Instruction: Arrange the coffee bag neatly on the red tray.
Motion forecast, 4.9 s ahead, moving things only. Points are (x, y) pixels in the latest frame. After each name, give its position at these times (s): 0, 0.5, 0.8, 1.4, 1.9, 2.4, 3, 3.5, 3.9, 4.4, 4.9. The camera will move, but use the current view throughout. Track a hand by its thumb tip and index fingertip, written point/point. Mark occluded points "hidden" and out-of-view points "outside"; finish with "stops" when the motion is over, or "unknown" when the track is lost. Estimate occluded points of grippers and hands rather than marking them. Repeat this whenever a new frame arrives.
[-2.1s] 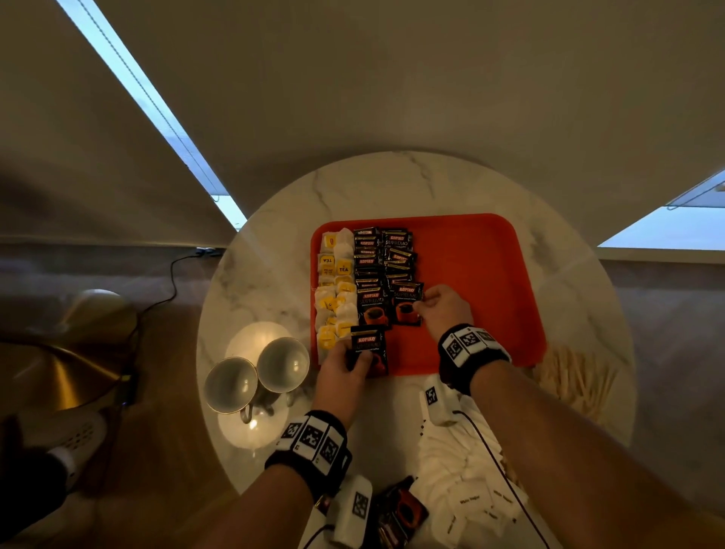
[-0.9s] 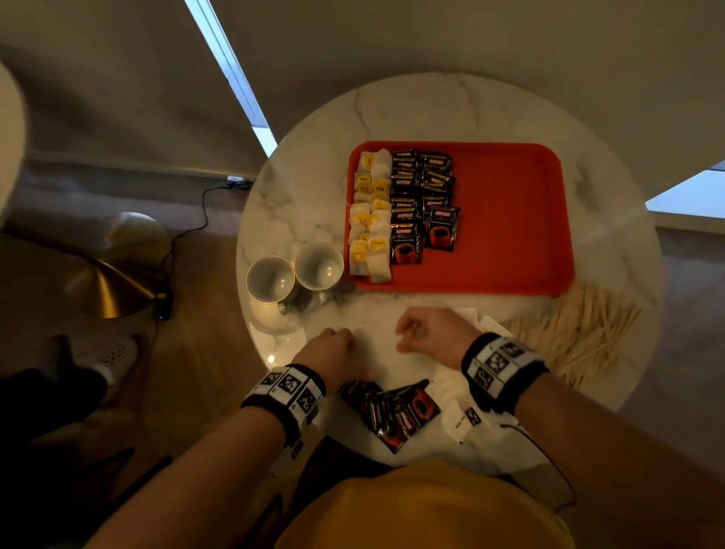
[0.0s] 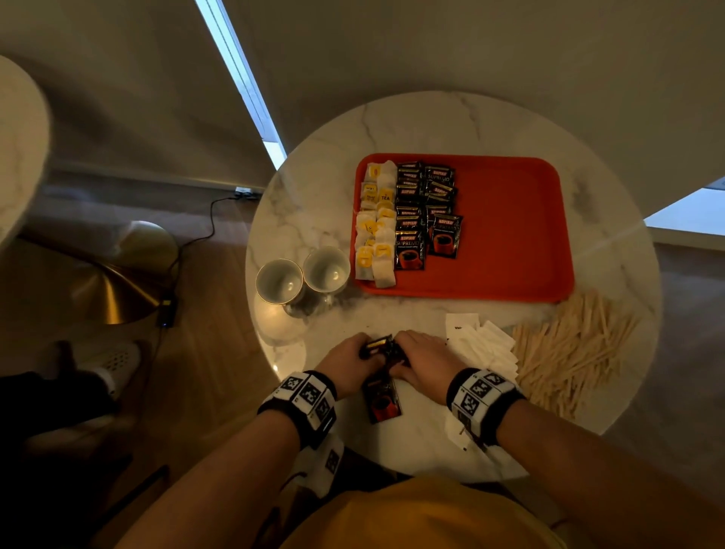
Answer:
bunch of black coffee sachets: (383, 351) (405, 297) (410, 293) (389, 288) (381, 292) (393, 276) (382, 260) (381, 274) (384, 269) (393, 262) (386, 272)
black and red coffee sachet: hidden hidden hidden (428, 275) (448, 248) (437, 251) (440, 234) hidden hidden hidden hidden
black and red coffee sachet: hidden hidden hidden hidden hidden hidden (431, 263) (411, 257) stops
black and red coffee sachet: hidden hidden hidden hidden hidden hidden hidden hidden hidden (427, 257) (442, 254)
left hand: (383, 355)/(378, 351) (416, 307)/(400, 290) (421, 313)/(406, 279) (406, 291)/(398, 271) (395, 294)/(387, 276) (411, 278)/(405, 264) (396, 250)/(393, 248) (393, 264)/(390, 261) (404, 259)/(398, 255) (410, 255)/(405, 244) (390, 272)/(396, 263)
right hand: (387, 366)/(392, 347) (410, 293)/(414, 284) (423, 280)/(420, 276) (433, 271)/(432, 268) (442, 252)/(459, 246) (446, 248)/(460, 242) (438, 257)/(439, 253) (423, 255)/(426, 251) (410, 246)/(418, 254) (439, 265)/(440, 262) (453, 261)/(459, 259)

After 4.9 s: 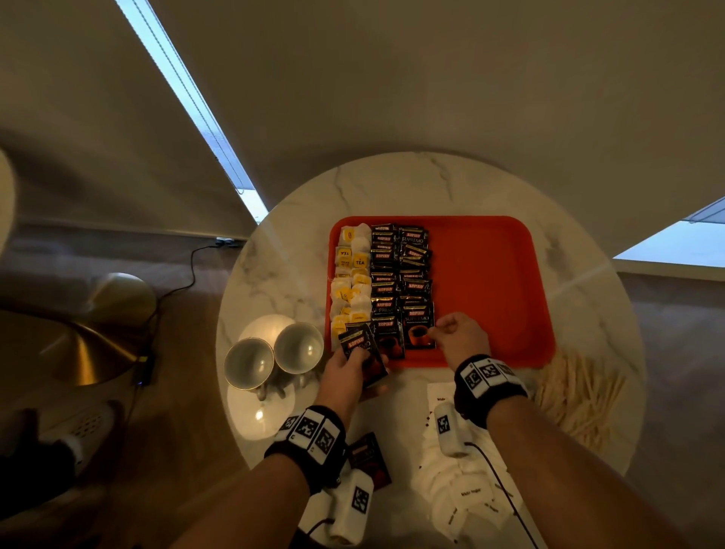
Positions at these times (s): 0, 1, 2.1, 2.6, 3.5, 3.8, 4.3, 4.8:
bunch of black coffee sachets: (361, 348) (383, 334) (390, 338) (390, 338) hidden hidden hidden hidden
black and red coffee sachet: (370, 460) (370, 460) (366, 465) (419, 356) (419, 333) (416, 336) stops
left hand: (365, 349)/(371, 338) (388, 340)/(379, 326) (333, 404)/(330, 411) (351, 394)/(351, 399) (393, 348)/(395, 320) (392, 354)/(395, 329) (407, 311)/(398, 283) (420, 298)/(405, 267)
right hand: (431, 328)/(437, 325) (435, 331)/(437, 330) (374, 465)/(363, 428) (426, 349)/(420, 342) (421, 335)/(430, 315) (422, 337)/(428, 317) (417, 300)/(427, 285) (426, 263)/(428, 253)

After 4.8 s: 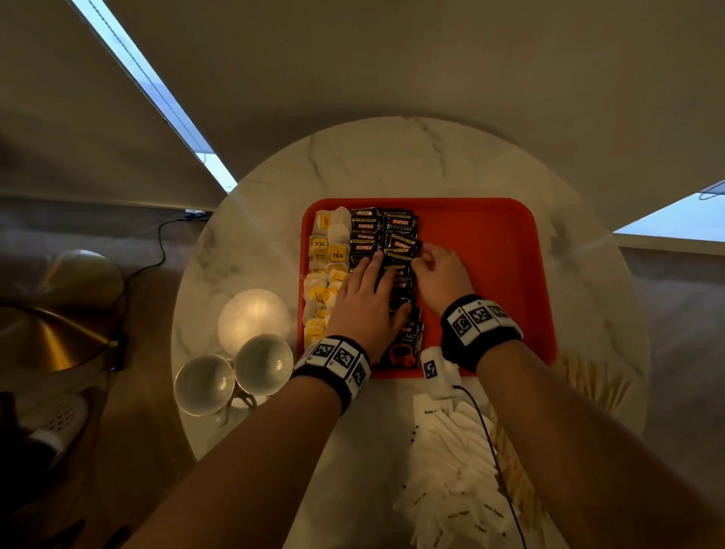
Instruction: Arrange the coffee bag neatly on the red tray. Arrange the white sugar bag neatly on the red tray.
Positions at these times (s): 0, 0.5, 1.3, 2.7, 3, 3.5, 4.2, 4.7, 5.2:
left hand: (407, 301)/(390, 263) (401, 278)/(384, 247) (403, 276)/(392, 243) (388, 341)/(399, 294) (390, 342)/(398, 294) (395, 318)/(376, 273) (381, 268)/(364, 240) (384, 253)/(370, 227) (424, 381)/(426, 363)
right hand: (414, 257)/(417, 243) (423, 241)/(423, 226) (430, 244)/(428, 232) (406, 336)/(408, 307) (403, 336)/(406, 313) (408, 318)/(416, 295) (405, 255)/(400, 244) (406, 232)/(404, 220) (440, 363)/(438, 363)

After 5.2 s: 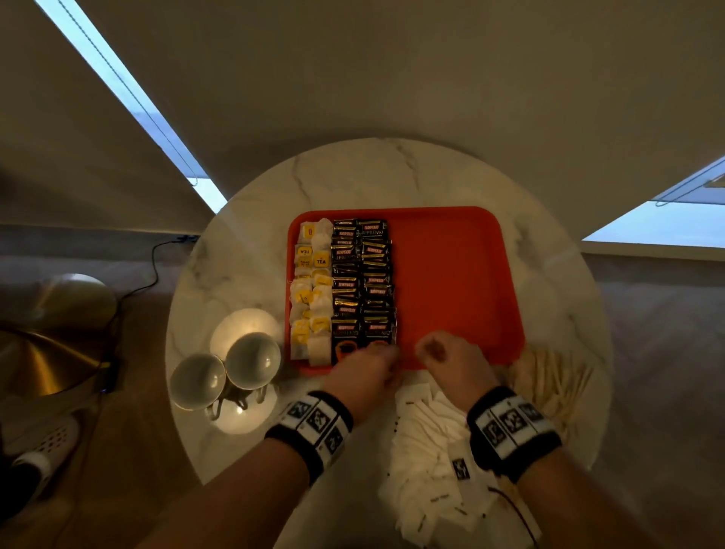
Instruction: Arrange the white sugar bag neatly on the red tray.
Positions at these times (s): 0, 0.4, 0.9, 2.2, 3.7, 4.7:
stack of white sugar packets: (417, 401) (418, 414) (416, 406) (379, 284) (371, 261) (366, 255)
white sugar packet: hidden hidden hidden (416, 237) (402, 222) (402, 222)
left hand: (402, 371)/(404, 356) (407, 430)/(411, 404) (397, 392)/(393, 392) (375, 286)/(375, 275) (368, 259)/(366, 253) (373, 257)/(370, 249)
right hand: (416, 353)/(414, 353) (421, 431)/(418, 405) (408, 415)/(416, 385) (429, 234)/(426, 231) (446, 222)/(442, 222) (419, 241)/(418, 237)

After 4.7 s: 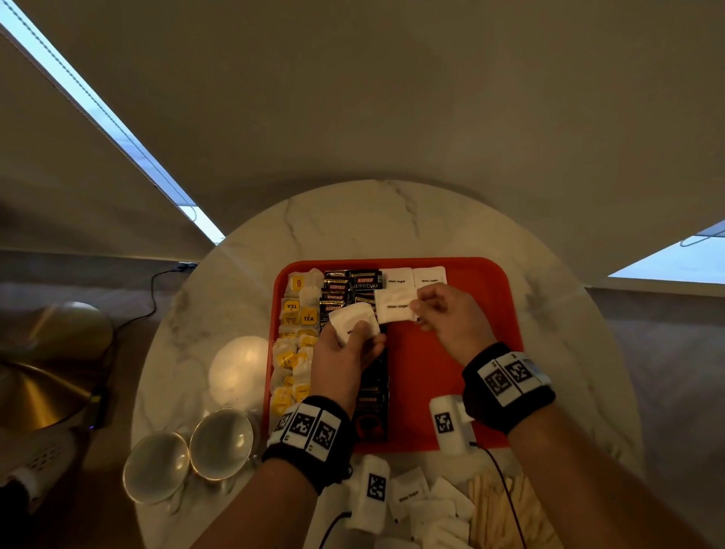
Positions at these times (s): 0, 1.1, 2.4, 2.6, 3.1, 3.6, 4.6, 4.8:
white sugar packet: (395, 304) (400, 287) stops
white sugar packet: hidden (384, 315) (435, 288) stops
white sugar packet: hidden hidden (419, 313) (408, 303) stops
stack of white sugar packets: hidden hidden hidden hidden (427, 490) (415, 509) (379, 403) (368, 389)
white sugar packet: hidden hidden hidden hidden hidden hidden (415, 397) (439, 340)
left hand: (362, 322)/(360, 312) (375, 323)/(373, 314) (377, 351)/(385, 354) (387, 390)/(393, 397) (403, 495)/(403, 462) (400, 507)/(394, 478) (403, 409)/(392, 394) (381, 389)/(375, 377)
right hand: (415, 302)/(414, 296) (395, 312)/(395, 308) (430, 304)/(428, 299) (416, 296)/(421, 289) (433, 464)/(436, 465) (429, 516)/(431, 502) (425, 390)/(424, 389) (452, 328)/(445, 325)

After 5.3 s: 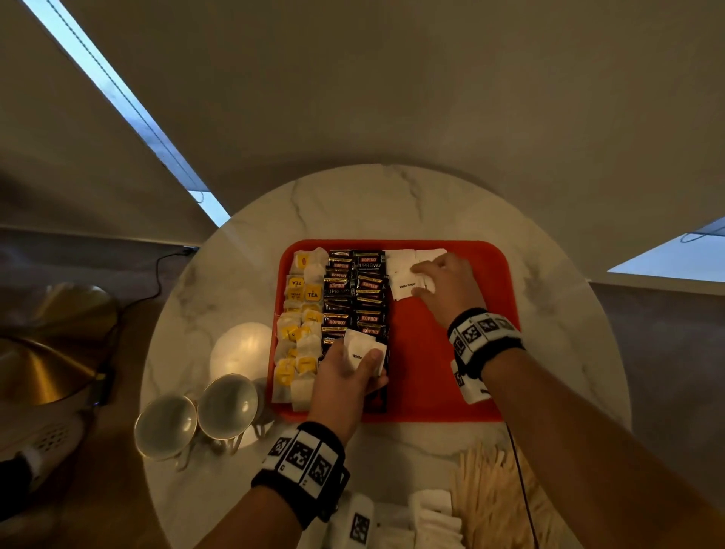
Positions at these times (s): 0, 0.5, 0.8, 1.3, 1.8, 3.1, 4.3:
stack of white sugar packets: (364, 351) (363, 351) (366, 350) (367, 334) (360, 331) hidden hidden
left hand: (374, 348)/(369, 338) (373, 348)/(368, 335) (376, 347)/(370, 336) (367, 334)/(368, 320) (360, 328)/(367, 320) (435, 318)/(423, 289) (393, 537)/(390, 519)
right hand: (416, 287)/(415, 268) (424, 279)/(433, 260) (440, 285)/(454, 273) (436, 280)/(450, 272) (429, 289)/(424, 285) (442, 292)/(456, 281) (430, 523)/(430, 508)

